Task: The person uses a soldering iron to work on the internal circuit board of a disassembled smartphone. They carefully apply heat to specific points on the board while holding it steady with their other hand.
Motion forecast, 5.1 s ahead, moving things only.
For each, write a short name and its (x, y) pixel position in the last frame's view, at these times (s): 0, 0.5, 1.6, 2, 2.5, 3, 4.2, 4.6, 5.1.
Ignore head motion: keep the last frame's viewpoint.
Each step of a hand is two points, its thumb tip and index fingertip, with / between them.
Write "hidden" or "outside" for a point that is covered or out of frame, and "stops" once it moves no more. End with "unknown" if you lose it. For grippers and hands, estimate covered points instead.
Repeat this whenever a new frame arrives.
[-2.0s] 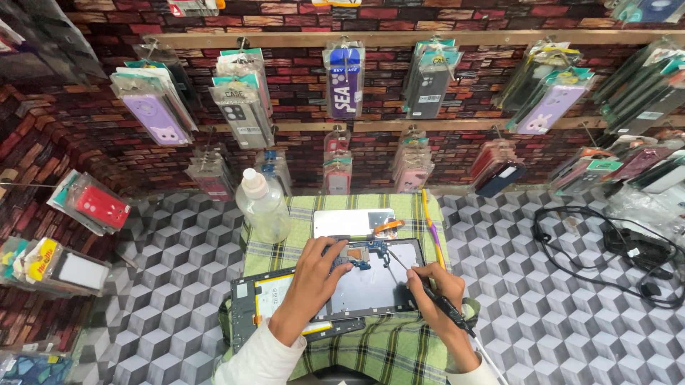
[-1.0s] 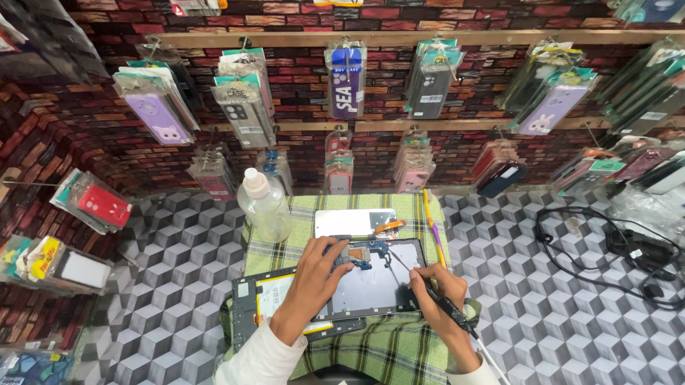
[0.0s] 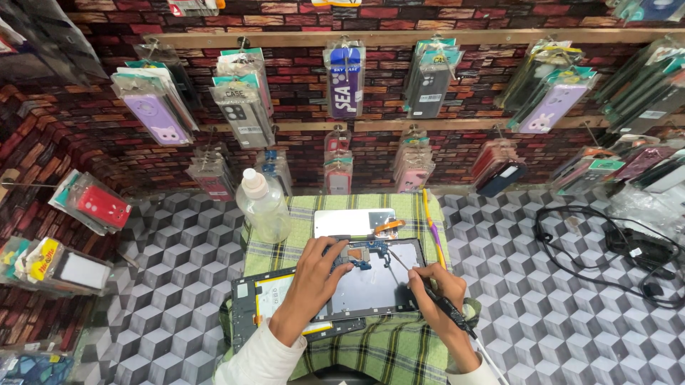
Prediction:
black soldering iron: (433, 294) (433, 295) (433, 297) (433, 296) (432, 297) (430, 298) (423, 297) (421, 299) (415, 300)
right hand: (412, 273)/(415, 275) (413, 273)/(415, 274) (413, 274)/(416, 275) (413, 275)/(415, 277) (411, 275)/(415, 276) (408, 276)/(414, 275) (401, 278)/(407, 274) (399, 279)/(405, 276) (393, 282)/(401, 280)

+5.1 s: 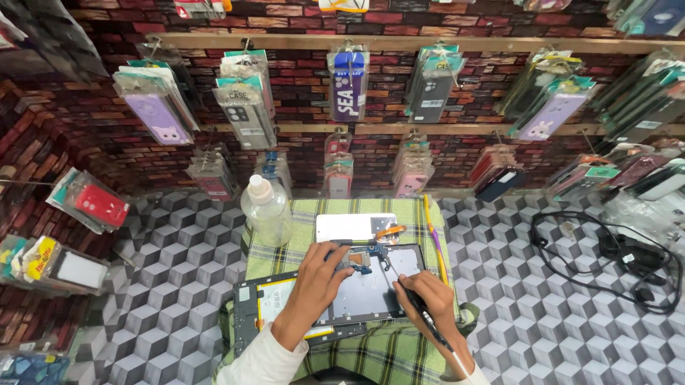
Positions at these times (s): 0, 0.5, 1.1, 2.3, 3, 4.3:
black soldering iron: (416, 303) (425, 296) stops
right hand: (395, 284)/(403, 282) (404, 278)/(411, 272) (414, 277)/(417, 269) stops

